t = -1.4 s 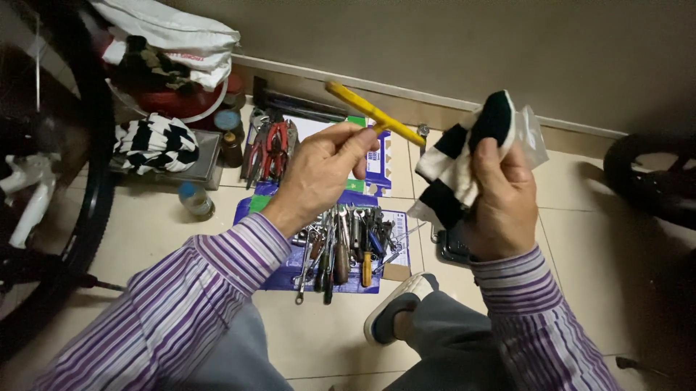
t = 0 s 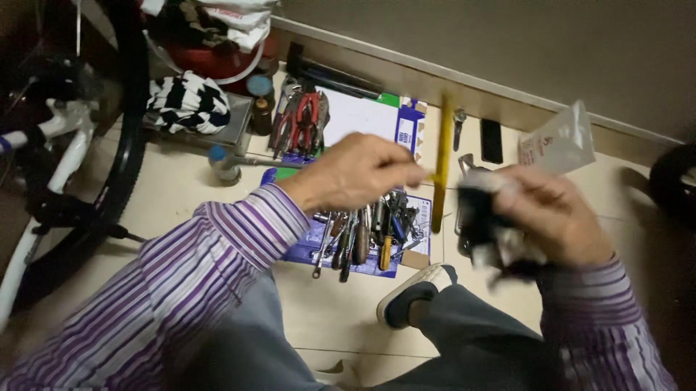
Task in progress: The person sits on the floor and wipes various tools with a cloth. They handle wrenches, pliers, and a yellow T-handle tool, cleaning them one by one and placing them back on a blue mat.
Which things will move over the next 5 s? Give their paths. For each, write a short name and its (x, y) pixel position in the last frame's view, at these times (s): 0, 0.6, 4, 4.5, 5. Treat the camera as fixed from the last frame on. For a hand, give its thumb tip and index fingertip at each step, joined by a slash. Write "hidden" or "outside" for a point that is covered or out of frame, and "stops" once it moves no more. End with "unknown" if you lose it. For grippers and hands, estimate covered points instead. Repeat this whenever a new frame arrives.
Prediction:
yellow T-handle wrench: (424, 176) (382, 209) (379, 140) stops
black and white striped cloth: (492, 226) (411, 247) hidden (414, 178) (405, 241)
left hand: (424, 176)/(415, 192) (388, 208)/(382, 214) unknown
right hand: (501, 206)/(478, 189) (393, 230)/(387, 234) (386, 162)/(384, 162) (402, 180)/(405, 174) (400, 230)/(396, 231)

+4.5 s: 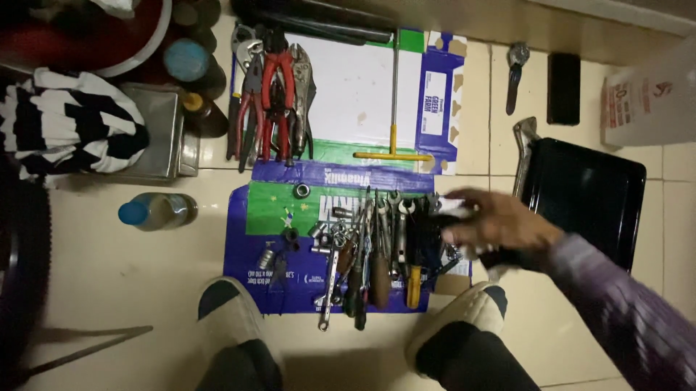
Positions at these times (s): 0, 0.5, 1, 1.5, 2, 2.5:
black and white striped cloth: (462, 226) (443, 305) (425, 308) (446, 275) (424, 252) (439, 192)
brown wooden-handled screwdriver: (380, 268) (380, 268) (380, 268) (377, 250) (397, 228) (409, 229)
right hand: (443, 243)/(443, 205) (436, 292)/(429, 281) (424, 286)/(436, 273) (464, 260)/(452, 252) (438, 242)/(434, 242) (451, 187)/(440, 184)

